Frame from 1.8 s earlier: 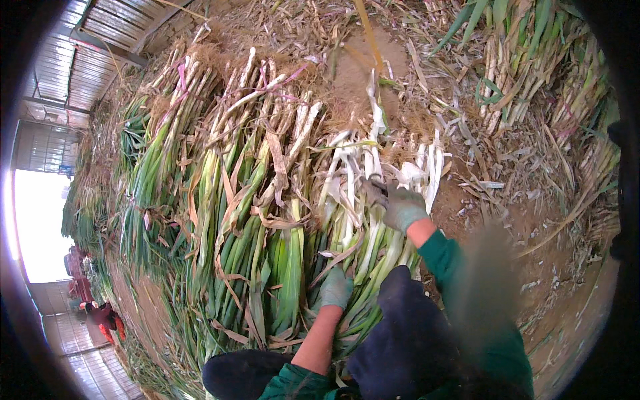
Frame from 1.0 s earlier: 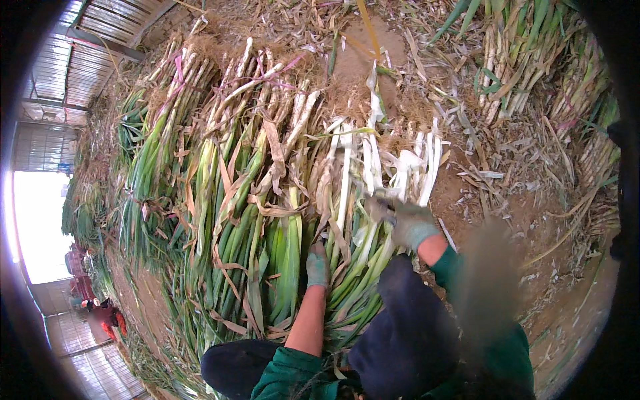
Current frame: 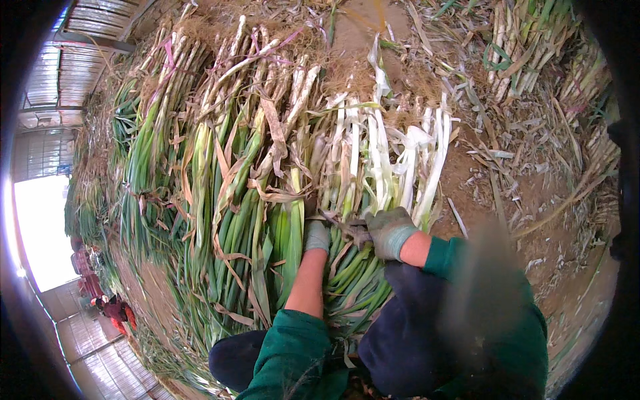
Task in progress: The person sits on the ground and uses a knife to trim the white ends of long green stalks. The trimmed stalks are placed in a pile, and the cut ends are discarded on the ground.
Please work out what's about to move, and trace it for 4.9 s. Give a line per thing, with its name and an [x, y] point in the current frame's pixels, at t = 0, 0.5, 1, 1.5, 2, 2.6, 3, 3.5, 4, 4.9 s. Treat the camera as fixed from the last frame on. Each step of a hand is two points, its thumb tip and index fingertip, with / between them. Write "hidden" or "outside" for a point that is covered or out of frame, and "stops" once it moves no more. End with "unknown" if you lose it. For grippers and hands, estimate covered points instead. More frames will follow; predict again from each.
metal trimming tool with narrow tip: [355, 231] [366, 235] [374, 246] [368, 156] [371, 134] [362, 210] [354, 196] [338, 181] [339, 157] [351, 184]
long green onion: [314, 192] [323, 203] [329, 209] [325, 222] [333, 232] [331, 211] [331, 211] hidden hidden hidden
pair of green onions: [297, 195] [297, 195] [297, 195] [297, 195] [297, 195] [297, 195] [303, 195] [302, 215] [326, 242] [338, 270]
left hand: [324, 214]/[323, 212] [323, 220]/[311, 225] [324, 222]/[318, 225] [318, 227]/[317, 236] [324, 243]/[320, 237] [318, 222]/[304, 205] [307, 201]/[296, 200] [302, 220]/[294, 219] [330, 262]/[322, 257] [345, 289]/[339, 285]
right hand: [383, 240]/[376, 219] [394, 247]/[385, 224] [400, 255]/[392, 231] [393, 175]/[395, 158] [381, 150]/[388, 137] [383, 232]/[381, 202] [375, 225]/[377, 192] [366, 204]/[363, 180] [360, 181]/[362, 161] [372, 204]/[373, 177]

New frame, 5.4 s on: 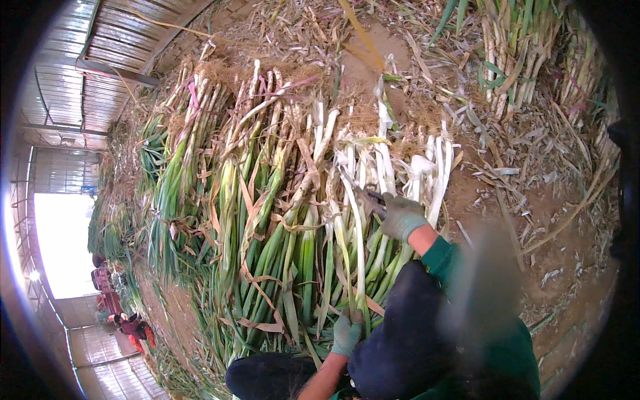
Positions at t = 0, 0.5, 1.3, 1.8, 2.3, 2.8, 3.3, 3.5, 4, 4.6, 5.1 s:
metal trimming tool with narrow tip: [369, 199] [368, 191] [367, 177] [363, 221] [368, 242] [363, 203] [373, 214] [373, 214] [370, 189] [358, 158] [354, 157]
thick green onion: [291, 212] [291, 212] [291, 212] [287, 228] [307, 232] [309, 224] [324, 248] [325, 248] [325, 250] [335, 253] [339, 255]
left hand: [361, 310]/[355, 309] [358, 305]/[353, 303] [348, 297]/[342, 294] [293, 246]/[278, 238] [308, 246]/[301, 256] [304, 245]/[303, 257] [314, 263]/[313, 269] [314, 263]/[314, 267] [315, 264]/[320, 269] [322, 268]/[329, 271] [329, 268]/[340, 274]
right hand: [388, 220]/[391, 195] [384, 209]/[387, 189] [382, 200]/[385, 182] [385, 243]/[382, 214] [391, 260]/[386, 237] [389, 224]/[385, 199] [391, 234]/[392, 213] [394, 235]/[393, 212] [387, 215]/[387, 191] [371, 179]/[378, 164] [361, 173]/[371, 163]

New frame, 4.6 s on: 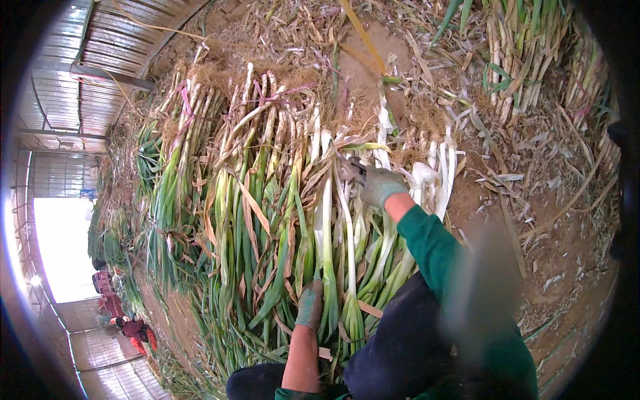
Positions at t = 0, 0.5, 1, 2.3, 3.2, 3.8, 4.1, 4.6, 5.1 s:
metal trimming tool with narrow tip: [351, 170] [346, 169] [362, 245] [344, 225] [347, 174] [346, 157] [346, 177] [352, 205] [343, 206]
thick green onion: [328, 273] [331, 277] [350, 282] [343, 258] stops
long green onion: hidden hidden [309, 214] [302, 231] [324, 254] [343, 281] [344, 280] [329, 264] [328, 262]
long green onion: hidden hidden [292, 198] [292, 198] [292, 198] [292, 198] [292, 198] [292, 198] [299, 210]
left hand: [317, 281]/[325, 283] [324, 282]/[335, 287] [341, 288]/[347, 297] [305, 248]/[295, 244] [328, 271]/[310, 261] [347, 297]/[333, 289] [348, 295]/[334, 289] [336, 270]/[326, 263] [309, 234]/[291, 217]
right hand: [365, 191]/[371, 175] [354, 186]/[364, 175] [385, 258]/[381, 234] [371, 245]/[369, 221] [365, 196]/[366, 174] [354, 176]/[366, 170] [357, 192]/[367, 180] [374, 225]/[375, 202] [363, 231]/[362, 204]

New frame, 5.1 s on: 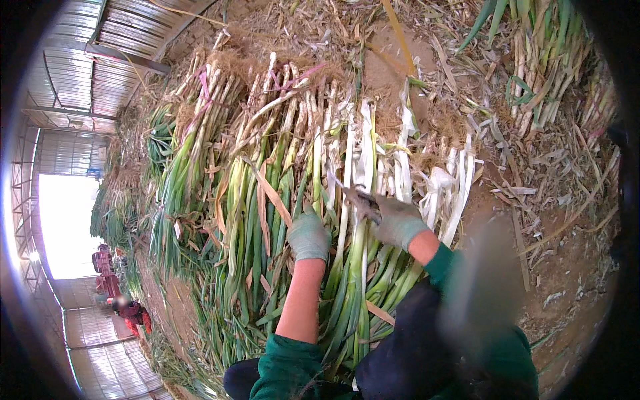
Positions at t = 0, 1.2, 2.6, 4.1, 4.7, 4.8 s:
metal trimming tool with narrow tip: [361, 203] [353, 174] [354, 195] [367, 229] [374, 255] [371, 257]
long green onion: [316, 203] [334, 254] [343, 302] [335, 327] [339, 328] [346, 324]
left hand: [323, 228]/[306, 210] [344, 271]/[323, 251] [351, 312]/[337, 306] [341, 347]/[342, 336] [351, 351]/[347, 340] [359, 344]/[349, 332]
right hand: [379, 231]/[380, 203] [375, 195]/[376, 180] [374, 219]/[376, 202] [385, 251]/[381, 222] [397, 268]/[392, 242] [396, 271]/[391, 244]

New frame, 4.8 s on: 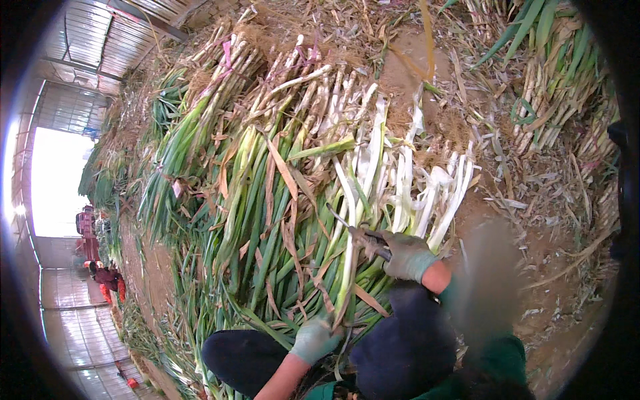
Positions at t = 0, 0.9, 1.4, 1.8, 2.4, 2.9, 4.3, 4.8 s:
metal trimming tool with narrow tip: [367, 241] [342, 224] [356, 243] [360, 196] [353, 195] [360, 237] [358, 235] [358, 206]
long green onion: [343, 298] [365, 289] [365, 289] [365, 289] [365, 289] [365, 289] [365, 289] hidden
long green onion: [278, 160] [278, 191] [304, 223] [320, 248] [326, 275] [329, 286] hidden hidden
slender green onion: hidden hidden hidden hidden hidden [320, 213] [314, 233] [338, 268]
left hand: [344, 328]/[334, 315] [289, 226]/[275, 216] [313, 239]/[289, 219] [321, 267]/[296, 241] [327, 291]/[303, 269] [341, 303]/[325, 274] [319, 243]/[305, 231] [338, 285]/[324, 269]
right hand: [390, 257]/[388, 232] [363, 244]/[366, 223] [381, 262]/[379, 235] [379, 219]/[381, 197] [370, 219]/[374, 200] [385, 254]/[385, 231] [380, 255]/[379, 233] [377, 229]/[377, 205]

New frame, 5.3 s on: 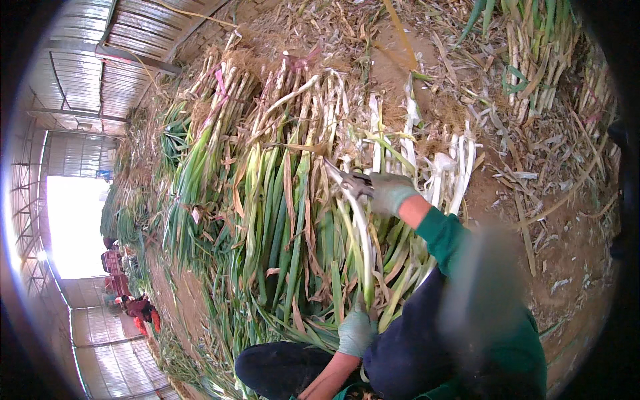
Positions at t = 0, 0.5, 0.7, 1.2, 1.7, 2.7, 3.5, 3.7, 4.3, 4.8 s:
metal trimming tool with narrow tip: [356, 184] [390, 201] [373, 206] [376, 228] [359, 201] [369, 198] [360, 146] [361, 145] [378, 213] [368, 211]
slender green onion: [368, 290] [363, 282] [365, 277] [365, 245] [369, 256] [369, 256] [369, 256] [369, 256] [369, 256] hidden
long green onion: hidden [320, 193] [320, 193] [320, 193] [320, 193] [330, 216] [352, 243] [356, 246] [365, 231] [403, 226]
left hand: [374, 309]/[358, 293] [369, 298]/[354, 281] [369, 296]/[354, 280] [371, 248]/[351, 235] [363, 232]/[356, 219] [336, 220]/[325, 227] [356, 250]/[345, 249] [361, 253]/[349, 250] [367, 241]/[362, 237] [406, 245]/[396, 240]
right hand: [376, 202]/[378, 189] [408, 222]/[409, 200] [394, 224]/[392, 201] [400, 243]/[397, 216] [379, 220]/[380, 198] [384, 216]/[389, 195] [372, 160]/[379, 149] [374, 160]/[380, 147] [396, 229]/[394, 204] [394, 224]/[389, 197]

